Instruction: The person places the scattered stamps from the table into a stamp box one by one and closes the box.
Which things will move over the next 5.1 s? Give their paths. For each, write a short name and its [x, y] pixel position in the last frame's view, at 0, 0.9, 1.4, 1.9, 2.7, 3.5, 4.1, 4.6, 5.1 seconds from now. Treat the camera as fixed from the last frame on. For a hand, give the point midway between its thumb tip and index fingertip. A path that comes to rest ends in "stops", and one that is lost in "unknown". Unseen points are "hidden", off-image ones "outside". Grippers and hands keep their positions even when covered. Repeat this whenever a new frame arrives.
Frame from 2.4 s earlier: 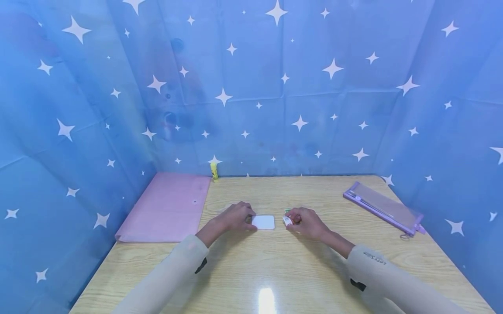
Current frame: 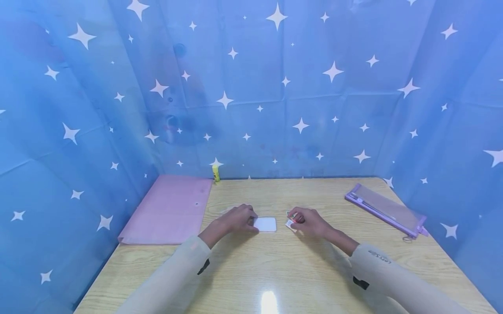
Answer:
white and red stamp: [291, 224] [287, 220] [279, 220] [270, 221] [262, 223] [258, 224] stops
right hand: [296, 222] [292, 217] [287, 218] [278, 219] [272, 221] [269, 224] stops

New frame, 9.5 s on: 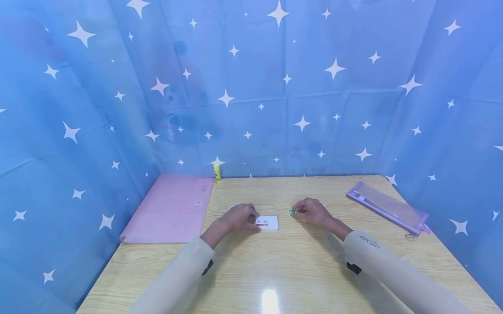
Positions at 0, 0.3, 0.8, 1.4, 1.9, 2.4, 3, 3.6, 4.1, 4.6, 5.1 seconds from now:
green stamp: [292, 212] [292, 212] [292, 212] [287, 215] [281, 217] [274, 219] stops
right hand: [299, 213] [299, 214] [299, 215] [294, 216] [288, 219] [281, 221] stops

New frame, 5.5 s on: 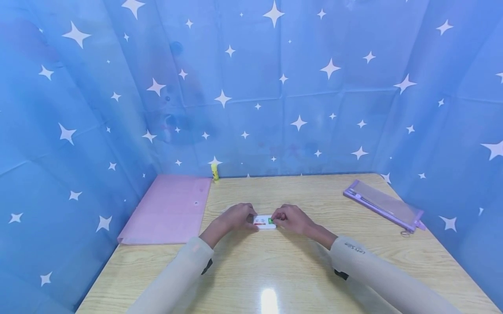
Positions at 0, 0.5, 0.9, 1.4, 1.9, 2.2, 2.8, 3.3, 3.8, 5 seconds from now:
left hand: [264, 223] [264, 223] [263, 223] [263, 223] [263, 223] [261, 218] [244, 214] [235, 217] stops
right hand: [280, 221] [280, 221] [281, 219] [282, 219] [283, 218] [283, 215] [268, 211] [258, 211] [250, 211] [245, 217]

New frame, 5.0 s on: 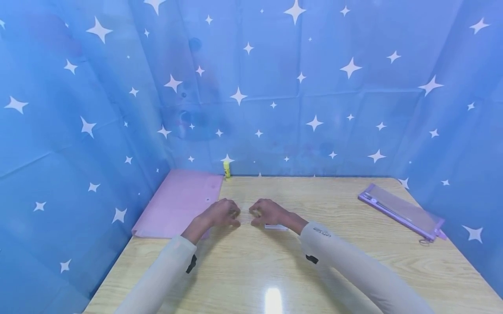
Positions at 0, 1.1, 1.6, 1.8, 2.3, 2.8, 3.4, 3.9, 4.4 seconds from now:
clear plastic box lid: [245, 216] [267, 209] [274, 215] [275, 218] [275, 221] stops
left hand: [246, 219] [267, 211] [273, 216] [274, 219] [274, 224] stops
right hand: [257, 217] [279, 210] [286, 216] [287, 219] [287, 223] stops

